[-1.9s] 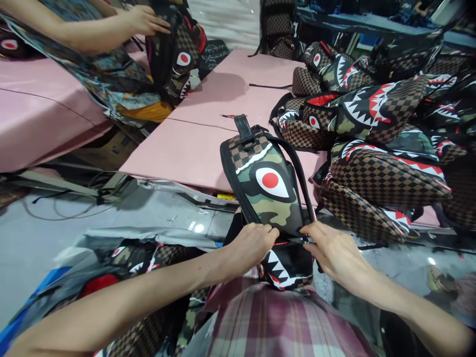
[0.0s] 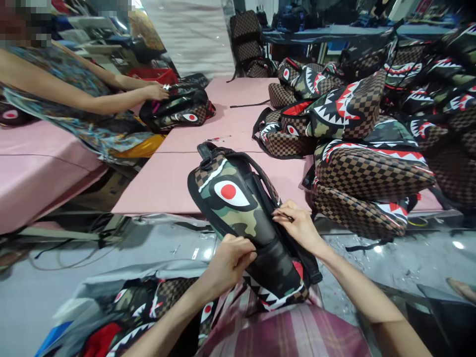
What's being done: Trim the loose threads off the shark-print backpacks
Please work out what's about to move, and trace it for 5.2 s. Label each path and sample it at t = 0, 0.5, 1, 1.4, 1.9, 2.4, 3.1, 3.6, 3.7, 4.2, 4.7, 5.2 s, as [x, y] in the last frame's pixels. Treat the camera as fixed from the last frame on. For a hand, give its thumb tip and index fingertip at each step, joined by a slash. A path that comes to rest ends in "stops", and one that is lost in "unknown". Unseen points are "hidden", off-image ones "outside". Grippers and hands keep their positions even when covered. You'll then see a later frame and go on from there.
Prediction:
shark-print camo and checkered backpack: [251, 226] [258, 233] [224, 164] [232, 164] [223, 165] [216, 176] [228, 171] [238, 190] [236, 190] [223, 203] [229, 182] [227, 176]
small black thread snips: [283, 216] [264, 154] [361, 50] [299, 138] [280, 112] [248, 138] [271, 141] [318, 155] [319, 152] [303, 168] [322, 139] [309, 110]
left hand: [256, 250]/[246, 263] [272, 266]/[260, 266] [231, 245]/[229, 247] [189, 198]/[190, 186] [179, 105]/[182, 96] [177, 82]/[189, 85] [170, 106]/[177, 98] [176, 146]/[194, 165] [174, 147]/[193, 168] [176, 168]/[186, 185] [143, 99]/[157, 96] [268, 156]/[254, 123]
right hand: [276, 218]/[273, 217] [259, 153]/[264, 165] [285, 96]/[281, 80] [276, 149]/[281, 134] [256, 121]/[271, 128] [211, 160]/[217, 152] [244, 152]/[256, 158] [300, 167]/[304, 172] [303, 164]/[308, 156] [297, 152]/[293, 152] [308, 136]/[316, 152] [314, 117]/[319, 124]

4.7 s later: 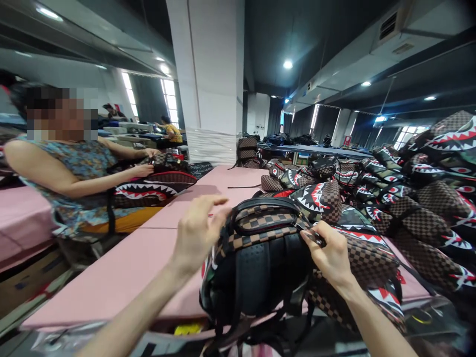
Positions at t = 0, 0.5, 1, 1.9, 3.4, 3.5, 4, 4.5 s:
shark-print camo and checkered backpack: [259, 263] [258, 258] [254, 268] [251, 282] [256, 256] [259, 254] [265, 252] [246, 266]
small black thread snips: [312, 235] [303, 217] [300, 222] [274, 205] [315, 211] [312, 219] [320, 222] [293, 239]
left hand: [232, 217]/[234, 213] [285, 244]/[278, 225] [271, 261]/[277, 242] [285, 273]/[262, 243] [272, 227]/[260, 233] [277, 222]/[259, 230] [280, 213]/[257, 224] [248, 233]/[238, 226]
right hand: [305, 233]/[310, 242] [306, 221]/[309, 224] [308, 225]/[309, 226] [266, 215]/[263, 213] [302, 212]/[298, 215] [303, 224]/[300, 225] [300, 224]/[301, 229] [285, 238]/[281, 226]

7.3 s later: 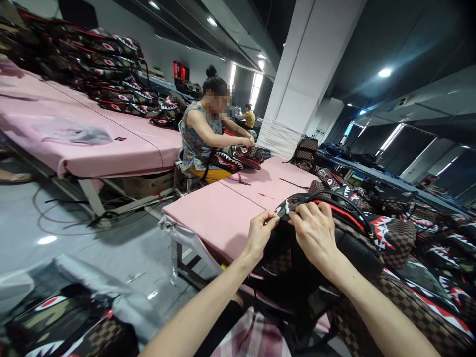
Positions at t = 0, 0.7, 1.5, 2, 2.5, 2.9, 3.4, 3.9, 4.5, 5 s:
shark-print camo and checkered backpack: [314, 260] [319, 260] [333, 269] [335, 272] [333, 270] [334, 263] [372, 285] [280, 313] [284, 299] [282, 305]
small black thread snips: [289, 214] [382, 266] [396, 267] [395, 271] [407, 268] [381, 306] outside [316, 275] [269, 283] [277, 282]
left hand: [281, 218]/[278, 221] [304, 227]/[301, 232] [321, 256]/[319, 258] [334, 240]/[333, 237] [306, 242]/[292, 255] [323, 251]/[314, 263] [344, 215]/[374, 237] [279, 252]/[286, 260] [258, 279]/[267, 291] [261, 283]/[269, 295]
right hand: [294, 216]/[293, 219] [366, 259]/[374, 252] [383, 260]/[384, 264] [380, 262]/[381, 263] [394, 257]/[386, 260] [372, 290]/[366, 294] [436, 288]/[418, 278] [310, 267]/[312, 274] [275, 281]/[269, 277] [276, 290]/[273, 283]

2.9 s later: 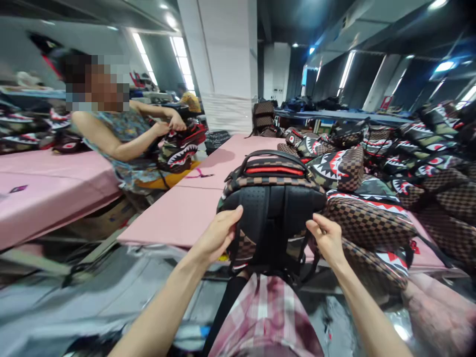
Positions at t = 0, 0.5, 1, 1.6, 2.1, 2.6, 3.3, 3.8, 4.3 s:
shark-print camo and checkered backpack: [269, 213] [272, 222] [262, 267] [262, 257] [260, 262] [261, 256] stops
small black thread snips: [318, 228] [359, 209] [288, 225] [245, 251] [251, 247] [247, 288] [281, 288] [305, 268] [300, 259]
left hand: [246, 209]/[248, 222] [219, 167]/[260, 176] [249, 222]/[258, 226] [236, 253]/[247, 257] [238, 255]/[249, 260] [239, 253]/[252, 262] [239, 254]/[252, 263] [242, 252]/[243, 249] [283, 260]/[282, 263]
right hand: [309, 219]/[308, 224] [331, 197]/[323, 195] [280, 222]/[285, 226] [250, 247]/[244, 246] [251, 254]/[248, 249] [249, 286]/[239, 286] [273, 289]/[273, 289] [296, 266]/[295, 267] [290, 264]/[295, 268]

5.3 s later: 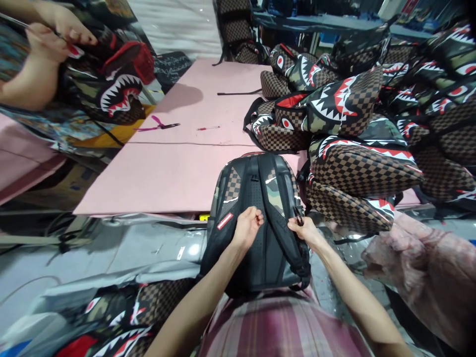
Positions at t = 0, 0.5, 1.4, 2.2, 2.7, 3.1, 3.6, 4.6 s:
small black thread snips: [298, 216] [298, 217] [283, 234] [284, 217] [290, 216] [286, 221] [290, 219] [296, 215]
left hand: [261, 211]/[258, 217] [285, 229]/[285, 231] [277, 232]/[274, 230] [276, 224]/[276, 223] [270, 221]/[272, 224] [269, 221]/[271, 226] [273, 225]/[274, 223] [281, 227]/[277, 225]
right hand: [287, 225]/[290, 224] [286, 226]/[290, 225] [292, 234]/[287, 231] [279, 219]/[283, 224] [290, 222]/[292, 212] [287, 223]/[287, 222] [282, 221]/[289, 226] [285, 219]/[292, 223]

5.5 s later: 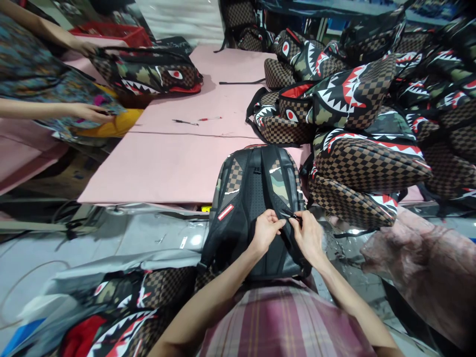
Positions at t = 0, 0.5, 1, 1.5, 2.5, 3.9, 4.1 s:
small black thread snips: [291, 215] [300, 216] [300, 211] [295, 212] [310, 213] [293, 226] [305, 179]
left hand: [286, 221]/[277, 220] [279, 219]/[270, 204] [283, 215]/[282, 214] [270, 212]/[270, 215] [282, 228]/[279, 228] [269, 177]/[268, 178] [255, 147]/[257, 149]
right hand: [293, 219]/[295, 218] [298, 213]/[297, 212] [296, 216]/[296, 211] [294, 216]/[297, 209] [307, 217]/[307, 213] [284, 224]/[291, 227] [290, 182]/[293, 187]

